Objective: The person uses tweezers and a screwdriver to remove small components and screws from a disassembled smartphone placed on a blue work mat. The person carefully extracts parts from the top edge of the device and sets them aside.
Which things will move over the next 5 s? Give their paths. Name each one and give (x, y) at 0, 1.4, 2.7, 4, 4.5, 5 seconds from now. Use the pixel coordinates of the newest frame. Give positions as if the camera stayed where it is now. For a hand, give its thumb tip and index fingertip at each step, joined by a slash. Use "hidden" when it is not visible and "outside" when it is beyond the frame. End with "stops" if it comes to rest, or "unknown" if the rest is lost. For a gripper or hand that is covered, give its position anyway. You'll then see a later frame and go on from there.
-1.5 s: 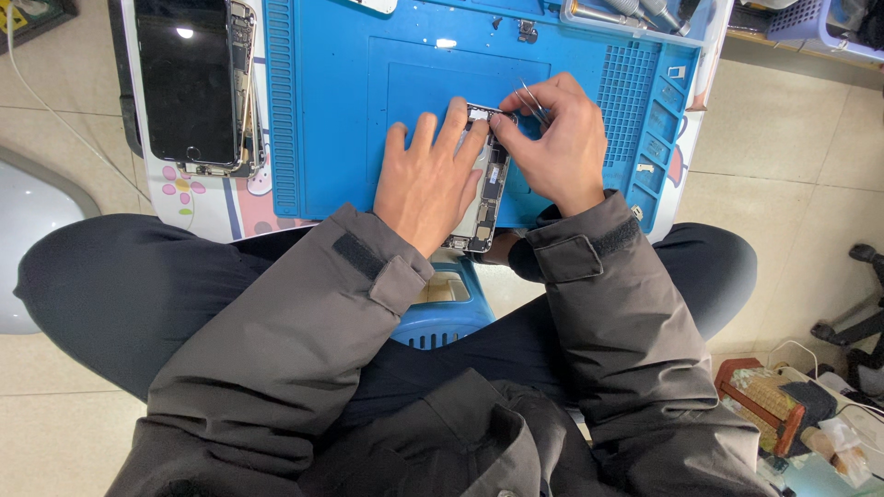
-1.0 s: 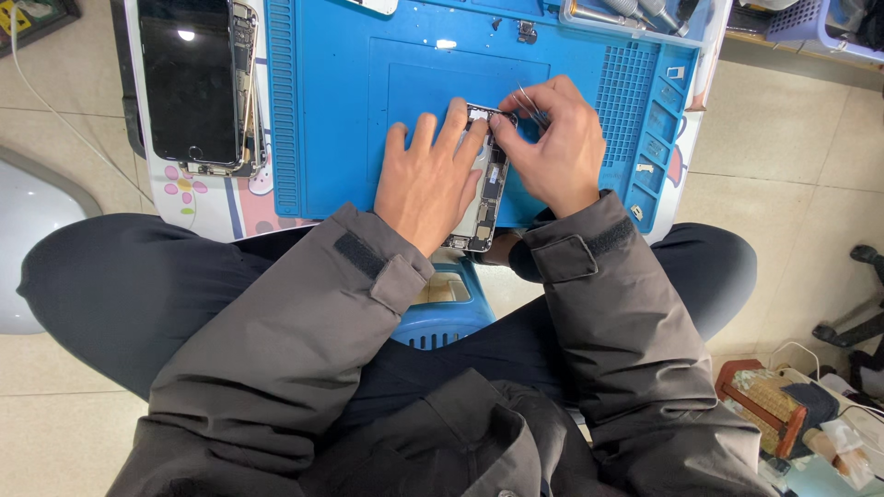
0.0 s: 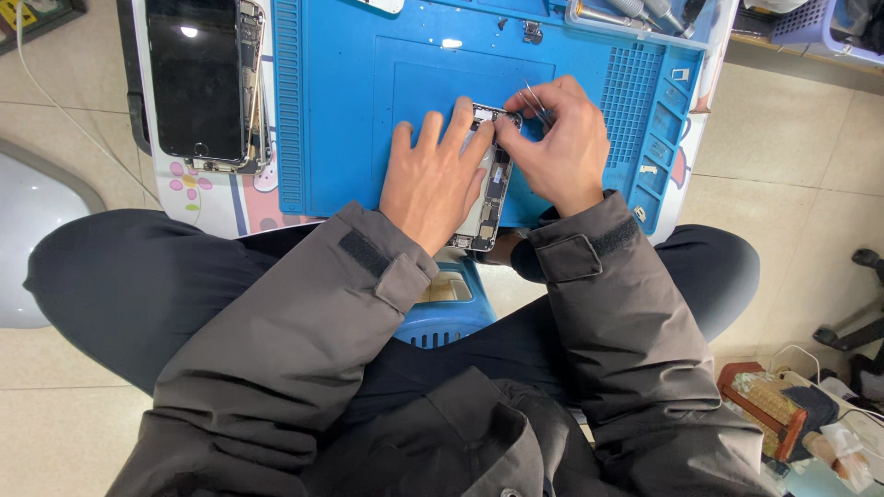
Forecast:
left hand: (484, 169)/(489, 117) (467, 171)/(461, 122) (465, 171)/(470, 128) (468, 171)/(471, 116) (466, 169)/(468, 117) (471, 176)/(468, 115)
right hand: (502, 115)/(507, 109) (484, 111)/(508, 104) (481, 111)/(503, 106) (486, 109)/(499, 108) (483, 106)/(500, 108) (481, 101)/(500, 107)

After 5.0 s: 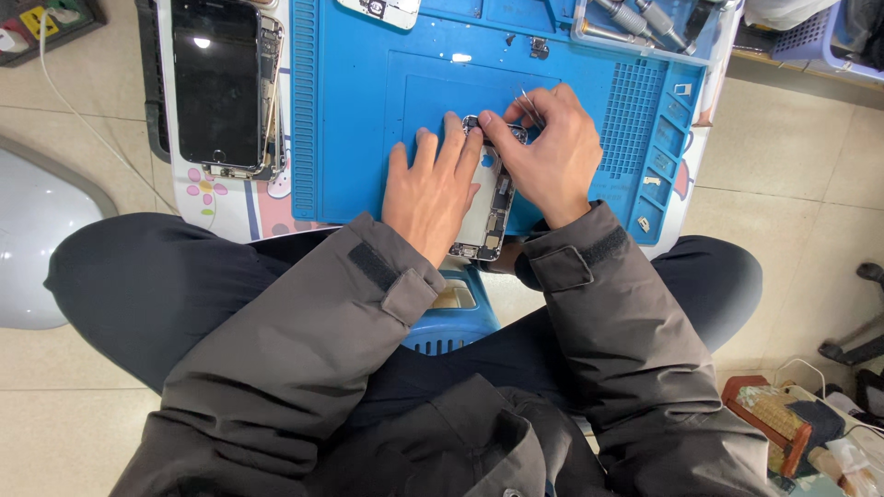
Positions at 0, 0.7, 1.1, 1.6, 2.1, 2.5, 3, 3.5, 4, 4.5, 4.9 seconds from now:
left hand: (476, 186)/(475, 126) (475, 185)/(472, 118) (473, 183)/(469, 120) (473, 185)/(469, 121) (472, 186)/(469, 122) (470, 186)/(467, 121) (467, 184)/(466, 120) (464, 180)/(462, 118) (464, 172)/(461, 125) (468, 123)/(463, 120) (473, 119)/(467, 119)

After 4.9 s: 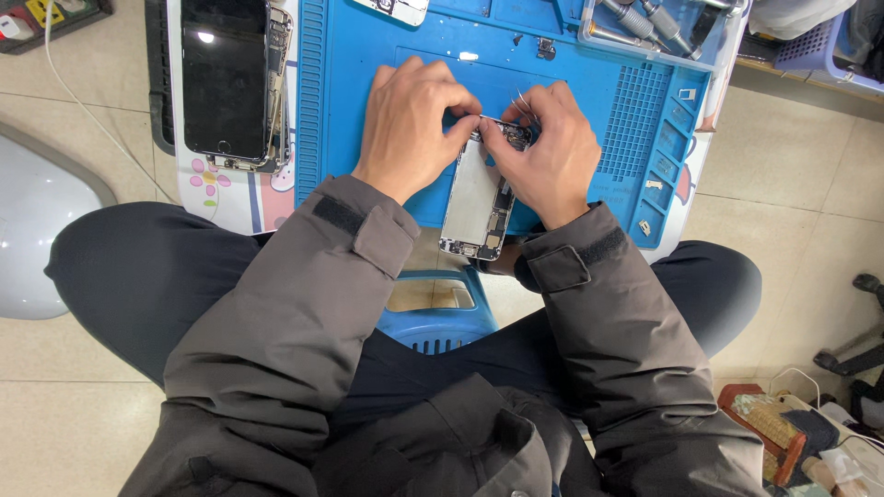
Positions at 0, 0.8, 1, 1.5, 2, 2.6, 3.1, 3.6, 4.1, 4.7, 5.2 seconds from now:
curved metal tweezers: (530, 112) (549, 96) (556, 82) (635, 131) (666, 114) (587, 142) (609, 125) stops
silver precision screwdriver: (718, 4) (718, 4) (718, 4) (718, 4) (718, 4) (718, 4) outside (800, 31) (716, 108) (689, 178) (680, 175)
left hand: (481, 117)/(475, 117) (480, 114)/(476, 112) (474, 125)/(474, 126) (465, 96)/(471, 96) (457, 52)/(447, 52) (476, 49)/(468, 58) (491, 105)/(499, 108) (486, 99)/(493, 106) (498, 108)/(504, 116) (519, 140)/(536, 145) (522, 141)/(534, 146)
right hand: (484, 117)/(509, 124) (540, 111)/(546, 87) (551, 104)/(532, 103) (603, 111)/(627, 81) (586, 108)/(593, 108) (577, 143)/(566, 123) outside (767, 41)/(784, 32) (668, 110)/(670, 105) (598, 163)/(597, 160) (590, 157)/(593, 157)

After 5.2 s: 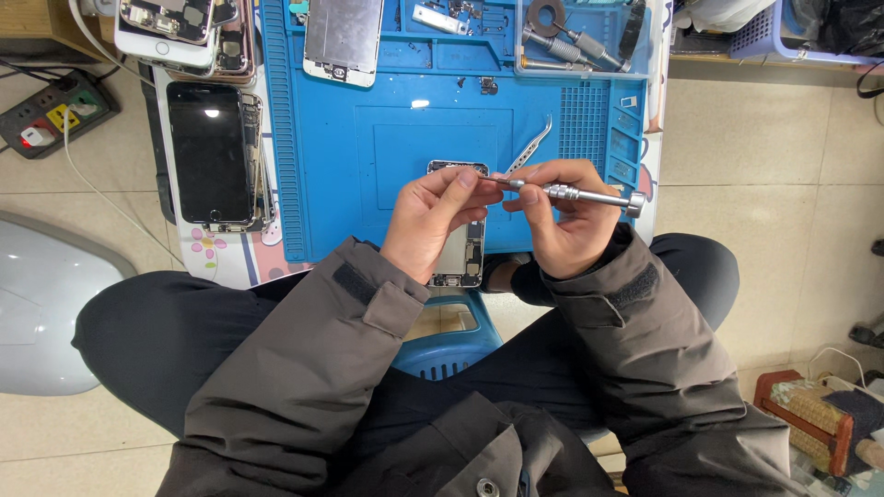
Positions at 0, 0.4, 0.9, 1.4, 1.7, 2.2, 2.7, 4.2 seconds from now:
silver precision screwdriver: (569, 193) (565, 187) (572, 168) (573, 167) (572, 166) (570, 165) (543, 158) (462, 156)
left hand: (470, 175)/(485, 176) (486, 186)/(484, 174) (491, 191)/(489, 188) (489, 189)/(491, 186) (487, 188)/(489, 185) (489, 189)/(491, 169) (425, 164)/(424, 162) (426, 163)/(426, 162)
right hand: (522, 182)/(528, 180) (526, 178)/(530, 179) (549, 167)/(540, 168) (552, 163)/(539, 167) (552, 162)/(538, 166) (552, 159)/(539, 163) (516, 151)/(503, 163) (443, 157)/(446, 159)

